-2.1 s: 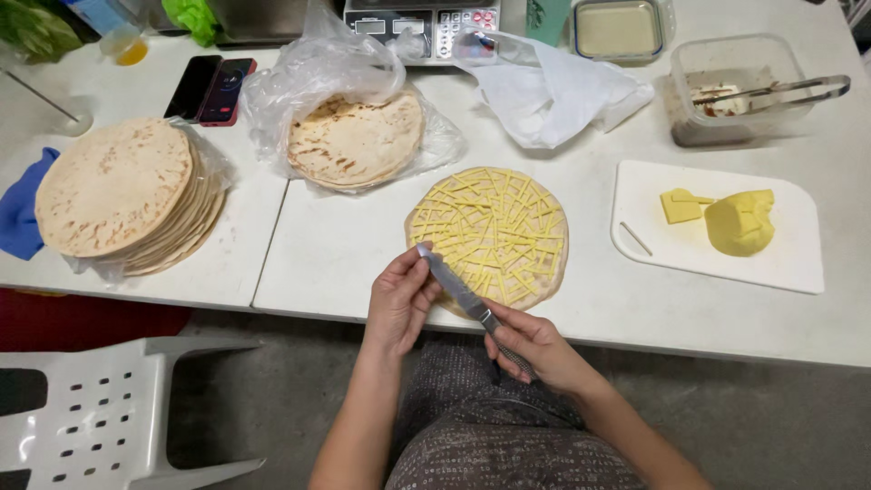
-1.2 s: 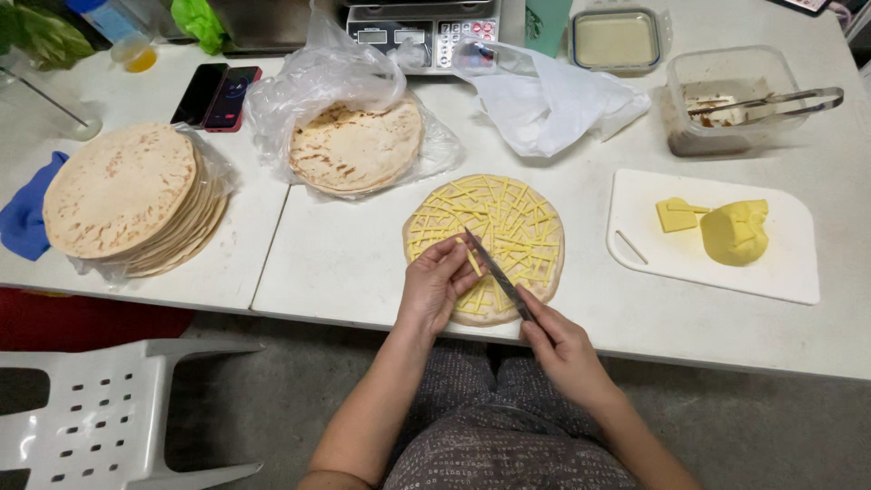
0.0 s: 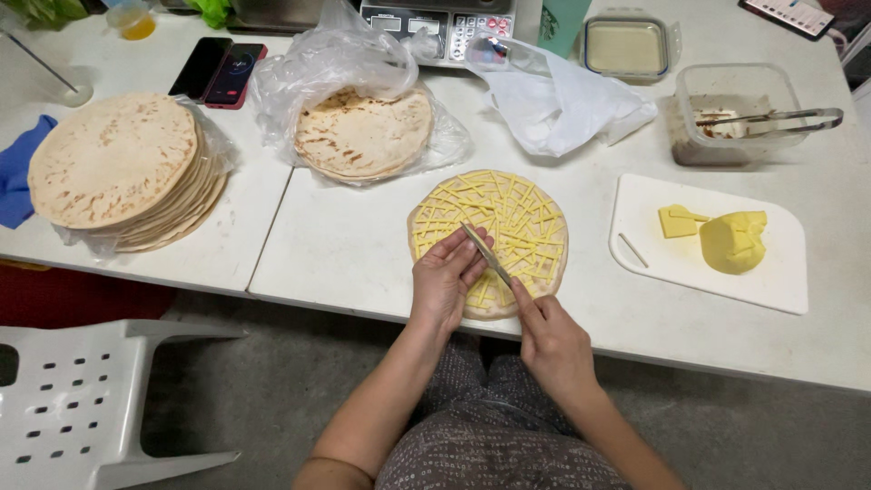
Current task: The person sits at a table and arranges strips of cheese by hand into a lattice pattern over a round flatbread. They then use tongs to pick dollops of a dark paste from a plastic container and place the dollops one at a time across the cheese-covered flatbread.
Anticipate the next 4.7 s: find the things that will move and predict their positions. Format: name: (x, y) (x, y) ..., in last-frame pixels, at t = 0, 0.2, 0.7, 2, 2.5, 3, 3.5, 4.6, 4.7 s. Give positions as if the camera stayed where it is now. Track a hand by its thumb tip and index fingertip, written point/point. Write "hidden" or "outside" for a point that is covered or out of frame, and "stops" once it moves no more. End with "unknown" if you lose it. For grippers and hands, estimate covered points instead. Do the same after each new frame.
steel kitchen knife: (502, 274) (538, 264) (566, 265) (518, 286) (594, 265) (603, 273) (710, 280) (692, 281) (687, 276)
thin yellow cheese strip: (478, 245) (461, 237) (469, 252) (471, 228) (491, 215) hidden hidden hidden hidden
thin yellow cheese strip: (691, 216) (691, 216) (691, 216) (691, 216) (691, 216) (691, 216) (691, 216) (659, 222) (660, 223)
left hand: (471, 243)/(474, 230) (456, 238)/(457, 225) (469, 257)/(469, 246) (472, 229)/(480, 219) (487, 219)/(485, 212) (476, 211)/(479, 204) (583, 244)/(611, 233) (655, 213)/(660, 203) (653, 214)/(659, 205)
right hand: (525, 320)/(514, 282) (544, 304)/(542, 270) (570, 302)/(575, 265) (544, 313)/(523, 280) (609, 291)/(594, 259) (615, 294)/(603, 264) (706, 310)/(710, 278) (687, 330)/(706, 294) (682, 323)/(700, 286)

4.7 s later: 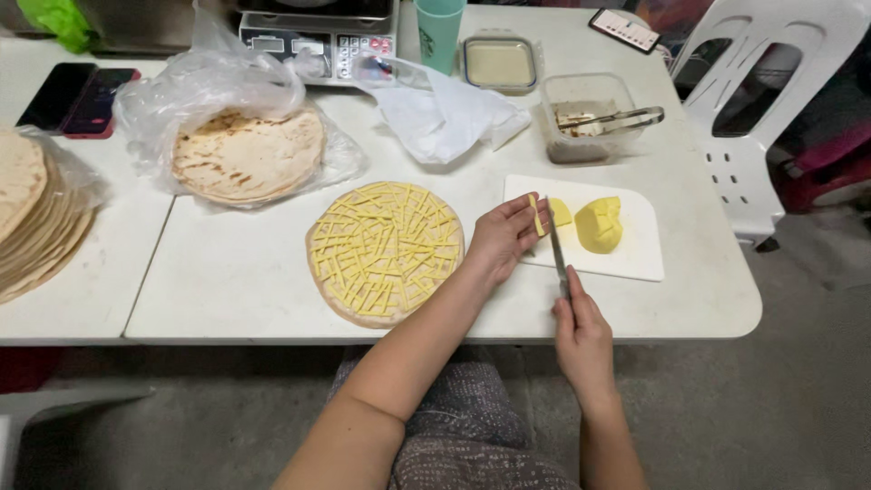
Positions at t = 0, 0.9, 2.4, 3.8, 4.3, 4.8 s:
steel kitchen knife: (559, 259) (559, 249) (427, 272) (485, 278) (573, 240) (553, 230)
thin yellow cheese strip: (536, 215) (496, 213) (374, 250) (386, 249) hidden hidden
left hand: (529, 208)/(536, 200) (498, 204)/(503, 195) (371, 227)/(385, 210) (373, 258)/(386, 248) (218, 280)/(218, 267) (173, 301)/(174, 289)
right hand: (561, 302)/(571, 266) (556, 289)/(567, 254) (447, 300)/(433, 267) (496, 297)/(486, 272) (568, 275)/(580, 249) (553, 254)/(568, 237)

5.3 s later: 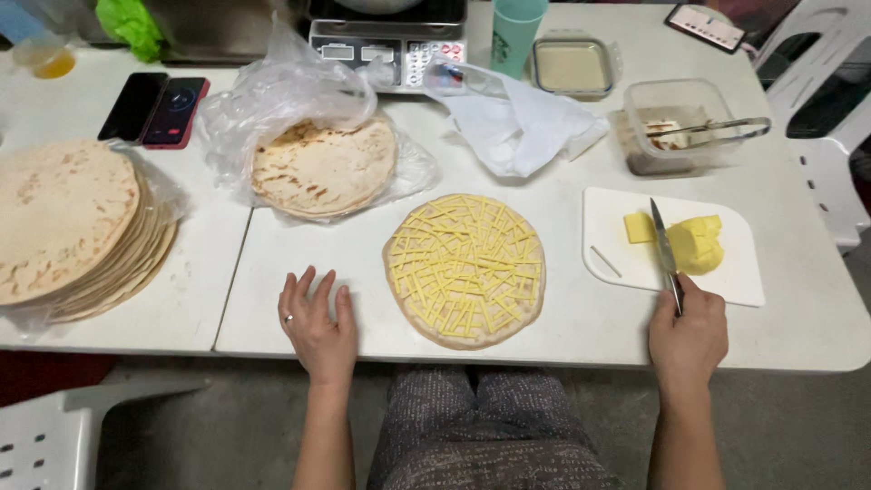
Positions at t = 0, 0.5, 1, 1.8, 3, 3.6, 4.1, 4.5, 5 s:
steel kitchen knife: (667, 259) (623, 243) (601, 257) stops
clear plastic container of dark paste: (676, 128) (676, 128) (676, 128) (704, 68) (447, 153) (429, 140) (435, 145) (439, 145) (369, 125)
metal tongs: (709, 132) (709, 132) (709, 132) (723, 82) (466, 175) (480, 155) (468, 167) (466, 167) (502, 190)
left hand: (342, 290)/(331, 276) (337, 289)/(335, 278) (364, 137)/(365, 137) (386, 157)/(391, 150) (393, 159)/(402, 151) (385, 156)/(388, 150) (398, 158)/(388, 152) (402, 159)/(391, 153) (342, 143)/(332, 149)
right hand: (667, 294)/(684, 278) (622, 270)/(633, 255) (724, 142)/(791, 141) (741, 107)/(732, 85) (467, 199)/(465, 164) (494, 180)/(509, 160) (479, 183)/(490, 167) (481, 180)/(491, 168) (518, 197)/(528, 189)

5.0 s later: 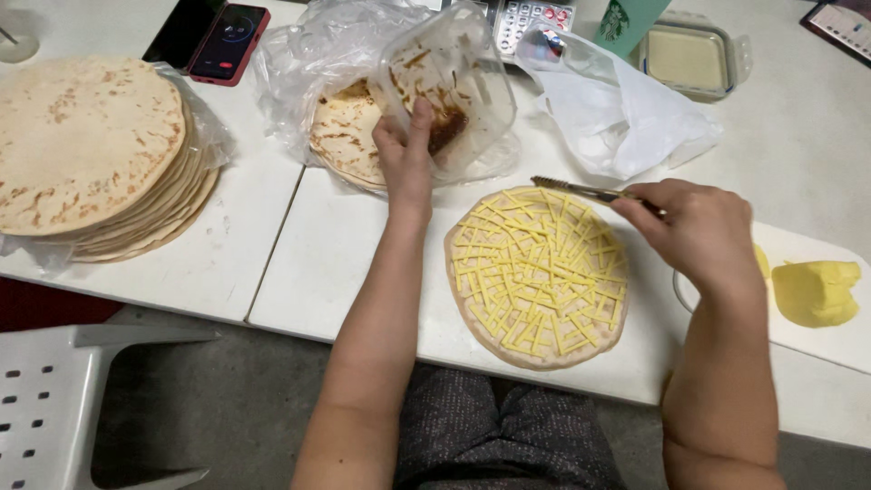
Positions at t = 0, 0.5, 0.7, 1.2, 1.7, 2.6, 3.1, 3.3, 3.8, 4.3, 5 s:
clear plastic container of dark paste: (444, 93) (451, 93) (451, 94) (497, 108) (524, 124) (533, 132) (452, 95) (453, 94) (456, 93) (485, 108) (533, 132)
metal tongs: (596, 193) (581, 197) (583, 195) (577, 146) (556, 164) (540, 168) (581, 193) (567, 205) (564, 205) (597, 148) (538, 182)
left hand: (422, 110)/(398, 114) (427, 109)/(403, 112) (428, 106)/(403, 111) (465, 124)/(445, 119) (481, 135)/(470, 124) (485, 143)/(477, 133) (421, 109)/(402, 116) (417, 110)/(403, 116) (424, 109)/(408, 114) (443, 117)/(430, 112) (476, 136)/(478, 124)
right hand: (619, 205)/(630, 197) (597, 208)/(611, 204) (597, 206)/(614, 200) (606, 179)/(621, 159) (564, 192)/(586, 174) (551, 190)/(565, 179) (598, 207)/(609, 198) (579, 214)/(591, 212) (574, 216)/(589, 209) (608, 178)/(623, 160) (555, 205)/(566, 189)

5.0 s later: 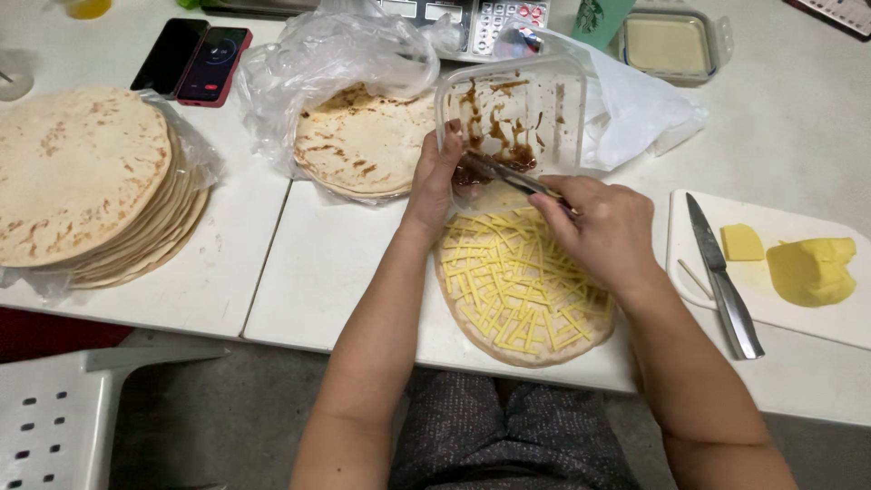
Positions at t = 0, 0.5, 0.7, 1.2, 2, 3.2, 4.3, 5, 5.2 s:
clear plastic container of dark paste: (510, 129) (519, 140) (516, 138) (459, 114) (432, 101) (488, 124) (537, 147) stops
metal tongs: (517, 178) (518, 187) (516, 185) (551, 174) (559, 195) (564, 193) (538, 168) (553, 190) (545, 194)
left hand: (452, 138)/(458, 125) (463, 143)/(467, 127) (460, 142)/(465, 128) (427, 131)/(408, 124) (401, 117)/(385, 118) (446, 133)/(461, 116) (478, 146)/(497, 136) stops
right hand: (535, 200)/(546, 184) (524, 197)/(532, 187) (532, 196)/(538, 189) (581, 186)/(577, 181) (567, 208)/(582, 198) (570, 229)/(595, 196) (578, 177)/(578, 152) (581, 210)/(589, 195) (577, 214)/(583, 198)

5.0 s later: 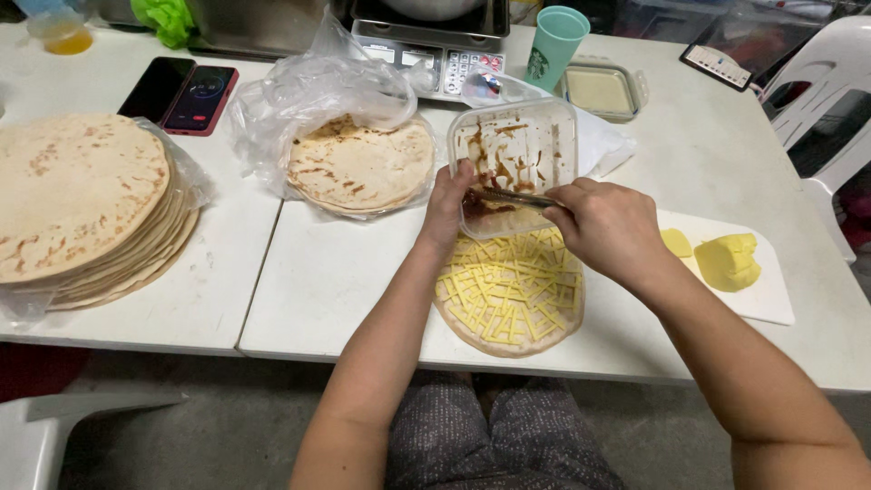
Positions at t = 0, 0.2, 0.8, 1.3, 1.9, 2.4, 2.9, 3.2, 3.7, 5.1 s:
clear plastic container of dark paste: (513, 166) (512, 166) (440, 128) (411, 115) (413, 113) (480, 139) (486, 142) (454, 129) (425, 118) (486, 142)
metal tongs: (524, 199) (518, 202) (555, 185) (507, 228) (525, 216) (524, 186) (501, 178) (519, 198) (489, 237) (497, 183)
left hand: (465, 165)/(472, 157) (464, 165)/(470, 160) (407, 143)/(395, 153) (377, 138)/(367, 145) (380, 137)/(374, 144) (431, 149)/(434, 139) (439, 151)/(442, 145) (419, 145)/(406, 149) (390, 138)/(383, 145) (437, 153)/(441, 140)
right hand: (549, 213)/(553, 202) (545, 217)/(549, 205) (588, 202)/(591, 190) (527, 236)/(528, 229) (541, 231)/(544, 214) (548, 203)/(549, 188) (525, 194)/(524, 179) (551, 216)/(551, 200) (513, 249)/(512, 237) (518, 197)/(519, 186)

